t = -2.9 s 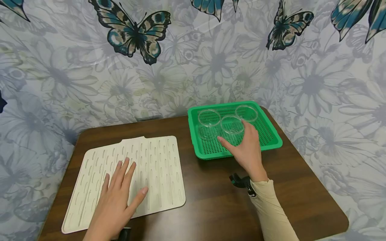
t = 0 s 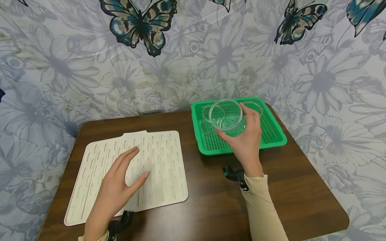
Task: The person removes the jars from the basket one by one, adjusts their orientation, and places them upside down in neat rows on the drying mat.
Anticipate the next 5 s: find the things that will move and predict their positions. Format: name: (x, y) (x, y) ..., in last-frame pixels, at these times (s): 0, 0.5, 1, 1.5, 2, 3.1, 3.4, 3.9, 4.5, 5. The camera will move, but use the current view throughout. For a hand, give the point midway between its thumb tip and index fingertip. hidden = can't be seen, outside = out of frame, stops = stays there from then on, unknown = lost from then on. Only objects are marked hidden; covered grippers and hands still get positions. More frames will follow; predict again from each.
clear plastic jar: (227, 119) (214, 126) (200, 135) (189, 141) (189, 142) (181, 149) (182, 152) (180, 153) (173, 152) (162, 147)
left hand: (142, 162) (149, 149) (160, 142) (172, 142) (174, 142) (161, 152) (161, 154) (158, 155) (143, 159) (132, 179)
right hand: (228, 117) (212, 126) (194, 135) (179, 144) (175, 145) (201, 138) (196, 147) (193, 149) (188, 147) (171, 143)

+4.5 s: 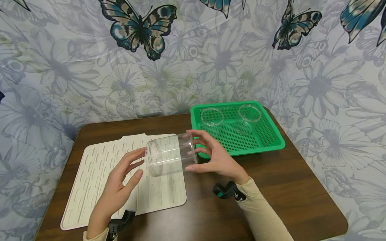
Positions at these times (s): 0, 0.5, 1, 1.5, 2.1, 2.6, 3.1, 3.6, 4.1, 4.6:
clear plastic jar: (172, 155) (161, 150) (151, 145) (131, 143) (114, 147) (99, 151) (94, 153) (92, 155) (95, 154) (95, 154)
left hand: (142, 162) (130, 181) (107, 195) (99, 203) stops
right hand: (186, 149) (170, 145) (153, 141) (130, 139) (108, 143) (89, 147) (83, 149) (78, 151) (81, 145) (82, 132)

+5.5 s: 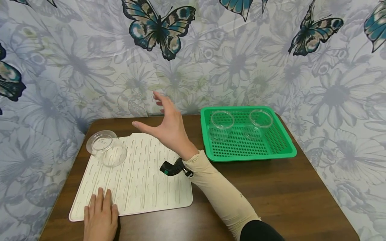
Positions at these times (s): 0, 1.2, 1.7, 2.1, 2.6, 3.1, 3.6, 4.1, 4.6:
clear plastic jar: (221, 126) (221, 126) (221, 126) (222, 126) (222, 126) (224, 125) (227, 117) (228, 110) (221, 113)
left hand: (108, 200) (109, 200) (109, 200) (108, 200) (108, 200) (107, 201) (107, 201) (109, 201) (116, 181)
right hand: (142, 107) (226, 106) (226, 118) (225, 123) (224, 123) (227, 121) (228, 114) (231, 107) (222, 114)

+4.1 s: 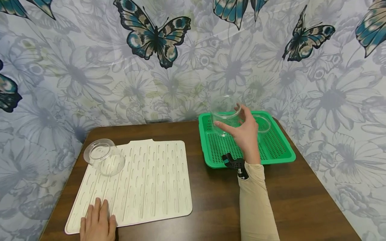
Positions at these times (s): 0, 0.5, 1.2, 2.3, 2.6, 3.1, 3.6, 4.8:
clear plastic jar: (225, 116) (217, 119) (203, 133) (178, 150) (179, 148) (178, 147) (177, 154) (173, 155)
left hand: (106, 210) (113, 189) (135, 156) (171, 150) (169, 150) (161, 151) (155, 155) (137, 165)
right hand: (227, 112) (219, 119) (202, 133) (174, 153) (173, 153) (180, 155) (189, 153) (188, 152)

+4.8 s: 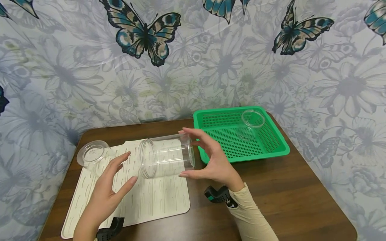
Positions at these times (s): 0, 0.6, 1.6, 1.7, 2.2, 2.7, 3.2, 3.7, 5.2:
clear plastic jar: (167, 156) (163, 152) (151, 146) (149, 143) (139, 145) (133, 150) stops
left hand: (131, 166) (108, 195) (104, 207) stops
right hand: (182, 152) (175, 150) (148, 143) (144, 143) (130, 143) (122, 147) (121, 148) (120, 147) (163, 109)

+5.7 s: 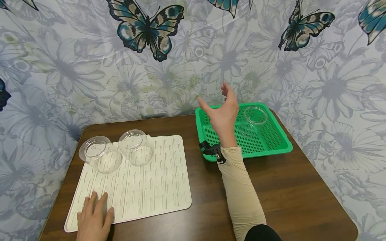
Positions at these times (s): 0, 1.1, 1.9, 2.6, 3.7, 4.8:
clear plastic jar: (253, 122) (253, 122) (252, 122) (252, 120) (251, 105) (211, 118)
left hand: (105, 203) (105, 203) (105, 203) (106, 203) (106, 203) (130, 155)
right hand: (211, 89) (259, 108) (258, 118) (258, 116) (253, 101) (211, 118)

